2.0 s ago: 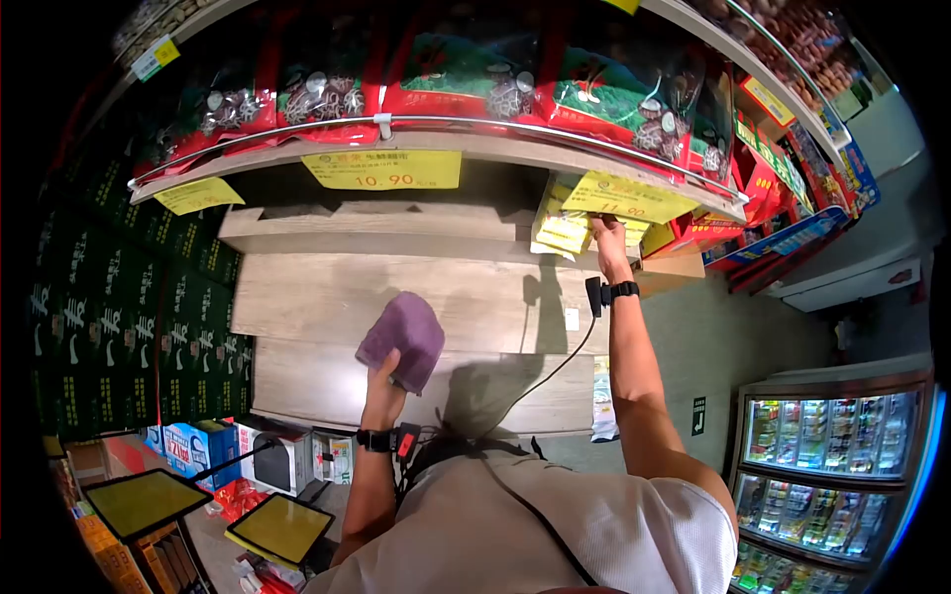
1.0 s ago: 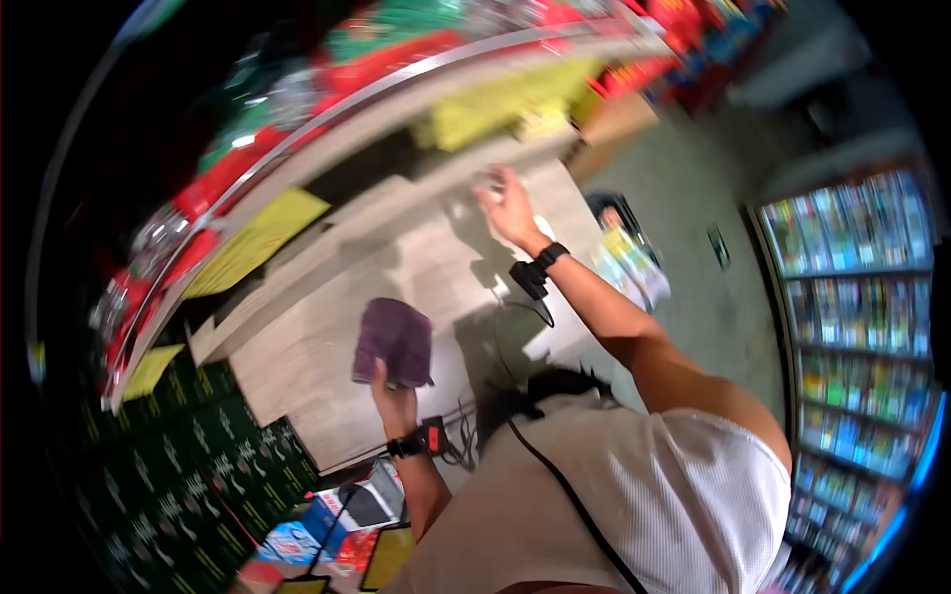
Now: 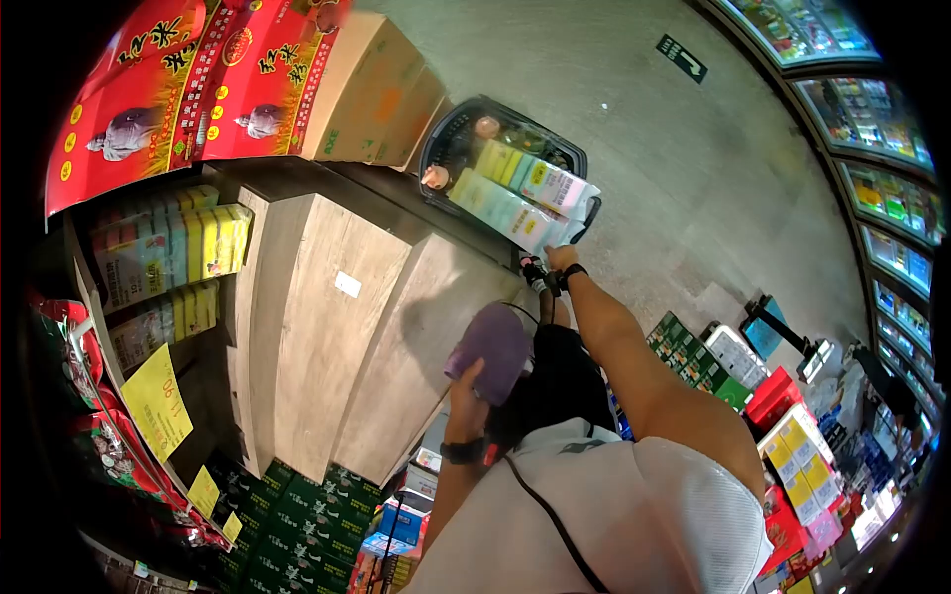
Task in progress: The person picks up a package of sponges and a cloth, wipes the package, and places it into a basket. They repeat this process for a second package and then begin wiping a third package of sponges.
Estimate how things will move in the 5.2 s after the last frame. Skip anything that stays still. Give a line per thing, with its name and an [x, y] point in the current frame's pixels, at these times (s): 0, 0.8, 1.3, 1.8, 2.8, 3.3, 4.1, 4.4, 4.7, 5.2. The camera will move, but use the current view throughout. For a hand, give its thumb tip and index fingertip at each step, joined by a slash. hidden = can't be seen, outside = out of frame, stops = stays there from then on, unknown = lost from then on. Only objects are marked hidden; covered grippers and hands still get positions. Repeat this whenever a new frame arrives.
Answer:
purple cloth: [490, 350] [492, 437] [482, 517] hidden hidden [496, 524] [460, 534] [452, 560] [483, 557] [551, 562]
package of multicolored sponges: [508, 212] [508, 230] [518, 449] [502, 538] [532, 486] [533, 464] [535, 459] [527, 478] [528, 473] [493, 427]
left hand: [478, 358]/[482, 343] [482, 449]/[485, 430] [479, 527]/[465, 507] [530, 568]/[489, 541] [491, 534]/[486, 517] [488, 527]/[486, 512] [455, 548]/[444, 525] [474, 566]/[441, 551] [515, 548]/[471, 560] [577, 561]/[556, 562]
right hand: [544, 242]/[551, 251] [528, 255]/[530, 252] [560, 514]/[560, 508] outside [516, 544]/[499, 543] [541, 503]/[537, 480] [550, 509]/[536, 495] [537, 531]/[527, 515] [532, 528]/[521, 517] [520, 507]/[484, 490]

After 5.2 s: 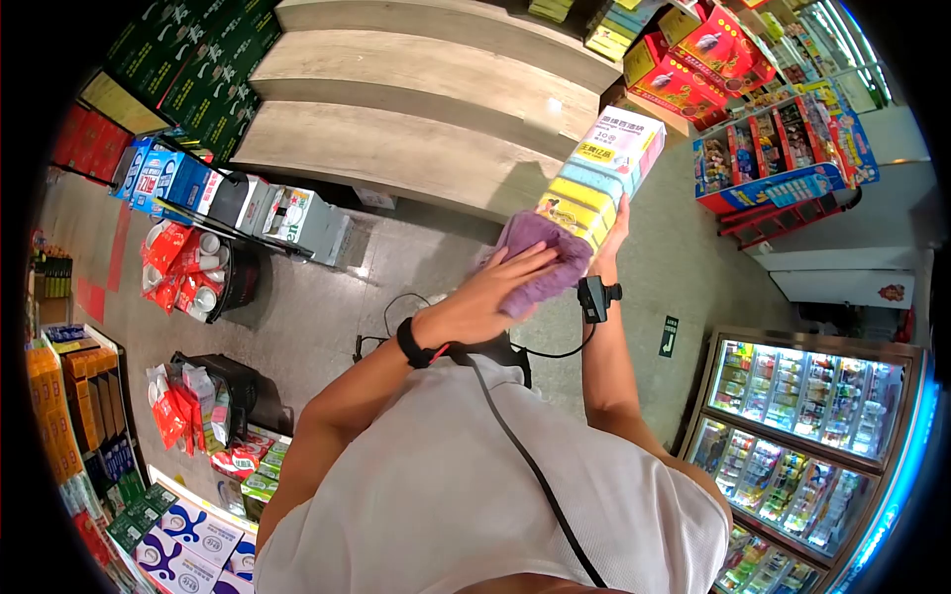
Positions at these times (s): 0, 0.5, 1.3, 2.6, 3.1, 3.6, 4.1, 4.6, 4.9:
purple cloth: [541, 258] [459, 136] [536, 263] [468, 198] [502, 105] [529, 279] [470, 113] [506, 268] [493, 198]
package of multicolored sponges: [597, 186] [528, 227] [592, 185] [519, 205] [516, 229] [618, 212] [501, 236] [614, 211] [551, 201]
left hand: [539, 303]/[557, 259] [454, 144]/[454, 140] [527, 307]/[548, 263] [466, 217]/[483, 208] [507, 129]/[500, 111] [514, 310]/[533, 268] [479, 135]/[475, 135] [499, 258]/[513, 253] [492, 207]/[502, 195]
right hand: [625, 192]/[589, 172] [561, 228]/[518, 229] [626, 184]/[590, 164] [541, 233]/[518, 221] [541, 247]/[517, 241] [639, 218]/[612, 205] [523, 246]/[503, 244] [630, 220]/[616, 211] [591, 220]/[576, 201]

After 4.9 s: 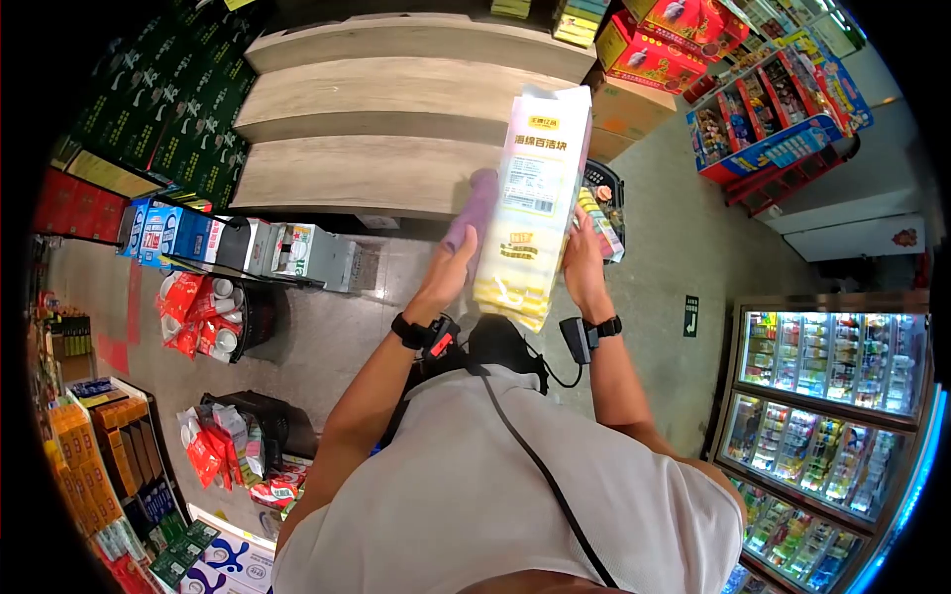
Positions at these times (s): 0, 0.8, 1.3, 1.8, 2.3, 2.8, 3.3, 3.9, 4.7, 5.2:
purple cloth: [474, 211] [512, 141] [508, 272] [543, 201] [470, 259] [448, 221] [478, 228] [515, 153] [457, 188] [480, 151]
package of multicolored sponges: [533, 203] [507, 253] [589, 207] [552, 239] [564, 224] [577, 208] [537, 216] [527, 242] [562, 196] [529, 215]
left hand: [473, 220]/[484, 206] [524, 170]/[515, 125] [494, 252]/[514, 244] [549, 237]/[547, 189] [435, 241]/[465, 240] [423, 227]/[447, 215] [463, 240]/[490, 231] [520, 186]/[517, 155] [447, 181]/[460, 167] [486, 164]/[466, 132]
right hand: [578, 216]/[562, 198] [546, 243]/[498, 255] [618, 208]/[574, 203] [593, 228]/[545, 227] unknown

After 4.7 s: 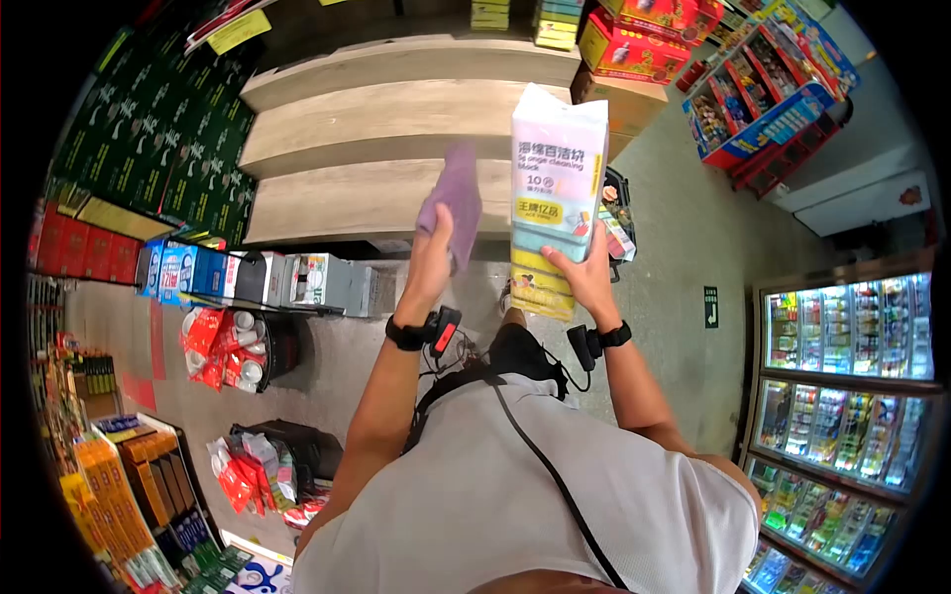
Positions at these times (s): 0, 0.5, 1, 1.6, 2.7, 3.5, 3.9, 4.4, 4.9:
purple cloth: [452, 205] [467, 167] [496, 237] [441, 198] [385, 217] [467, 254] [423, 277] [418, 272] [460, 242]
package of multicolored sponges: [556, 200] [526, 223] [571, 275] [494, 277] [521, 262] [544, 284] [579, 232] [586, 222] [601, 192]
left hand: [440, 199]/[453, 184] [473, 179]/[452, 151] [441, 190]/[476, 186] [399, 200]/[440, 203] [331, 218]/[373, 194] [461, 285]/[473, 238] [388, 266]/[411, 258] [376, 261]/[403, 247] [422, 224]/[461, 212]
right hand: [547, 246]/[575, 216] [532, 273]/[553, 227] [548, 277]/[557, 231] [546, 318]/[531, 265] [557, 298]/[546, 255] [575, 311]/[557, 268] [597, 281]/[591, 244] [603, 280]/[598, 240] [634, 185]/[603, 165]

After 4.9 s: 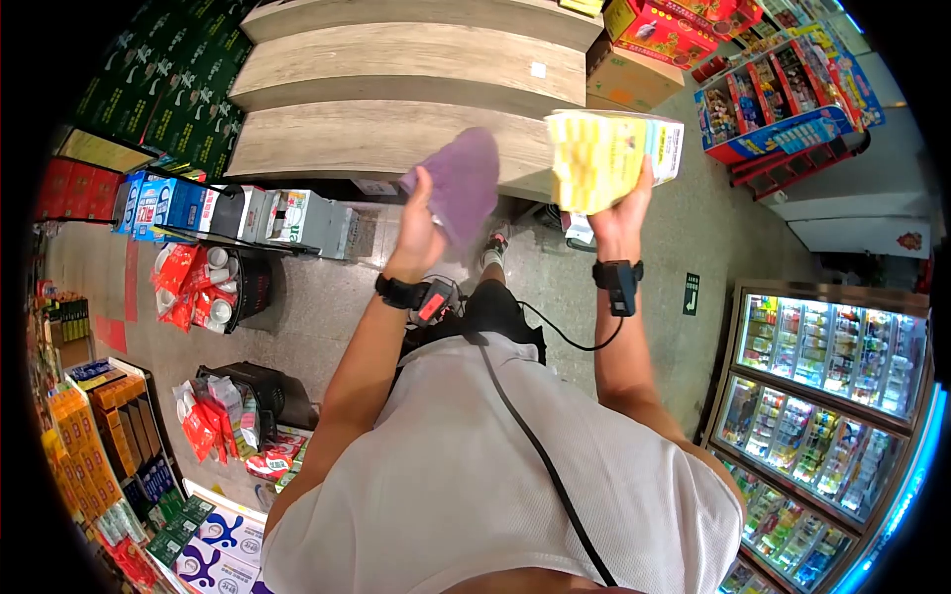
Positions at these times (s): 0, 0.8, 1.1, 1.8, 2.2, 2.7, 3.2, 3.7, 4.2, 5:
purple cloth: [456, 184] [486, 194] [466, 184] [418, 156] [397, 145] [372, 90] [326, 92] [310, 104] [306, 101] [382, 135]
package of multicolored sponges: [612, 156] [647, 127] [601, 139] [492, 165] [583, 115] outside outside outside outside outside
left hand: [418, 160]/[461, 153] [453, 163]/[499, 156] [444, 153]/[486, 143] [405, 150]/[462, 147] [345, 135]/[384, 121] [321, 89]/[354, 78] [282, 102]/[308, 87] [267, 119]/[286, 105] [263, 111]/[286, 99] [361, 115]/[376, 120]
right hand: [648, 155]/[619, 129] [596, 142]/[641, 146] [571, 147]/[600, 146] [525, 147]/[490, 142] [605, 117]/[580, 107] [491, 24]/outside outside outside outside [546, 293]/[545, 308]

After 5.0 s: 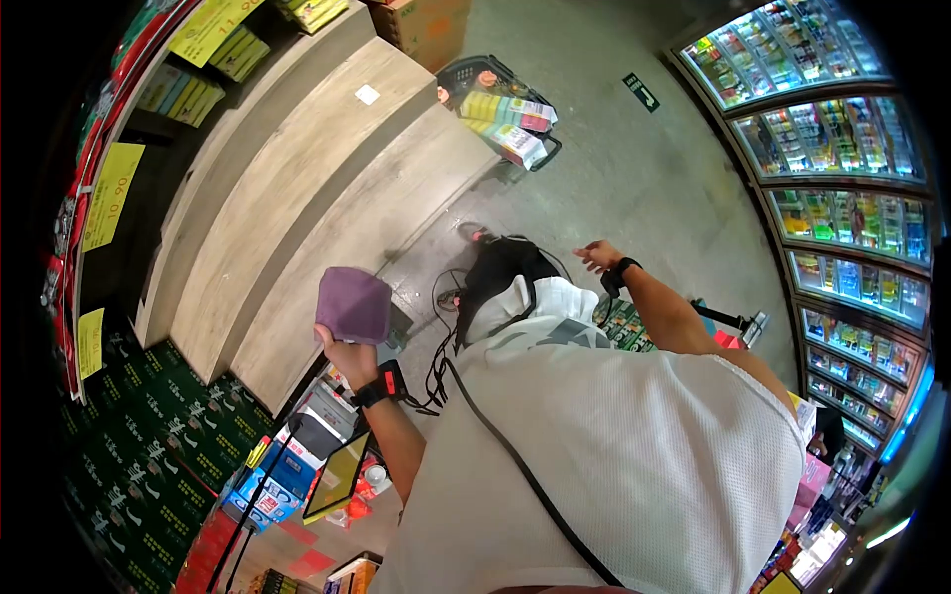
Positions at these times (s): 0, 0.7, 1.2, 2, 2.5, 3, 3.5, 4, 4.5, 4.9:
purple cloth: [354, 304] [472, 251] [543, 240] [541, 301] [535, 390] [467, 393] [340, 358] [335, 386] [331, 417] [494, 305]
package of multicolored sponges: [508, 111] [508, 111] [506, 112] [544, 93] [538, 285] [427, 282] [303, 232] [345, 362] [373, 338] [559, 231]
left hand: [325, 317]/[334, 299] [441, 266]/[446, 257] [526, 257]/[523, 243] [527, 334]/[516, 304] [531, 414]/[507, 390] [446, 407]/[432, 382] [325, 358]/[326, 321] [305, 408]/[312, 375] [297, 416]/[316, 379] [505, 327]/[506, 281]
right hand: [572, 247]/[579, 252] [556, 140]/[555, 152] [534, 117]/[535, 128] [591, 94]/[587, 76] [597, 225]/[545, 185] [480, 265]/[412, 246] [381, 328]/[351, 315] [390, 324]/[311, 308] [442, 370]/[402, 308] [547, 302]/[578, 212]

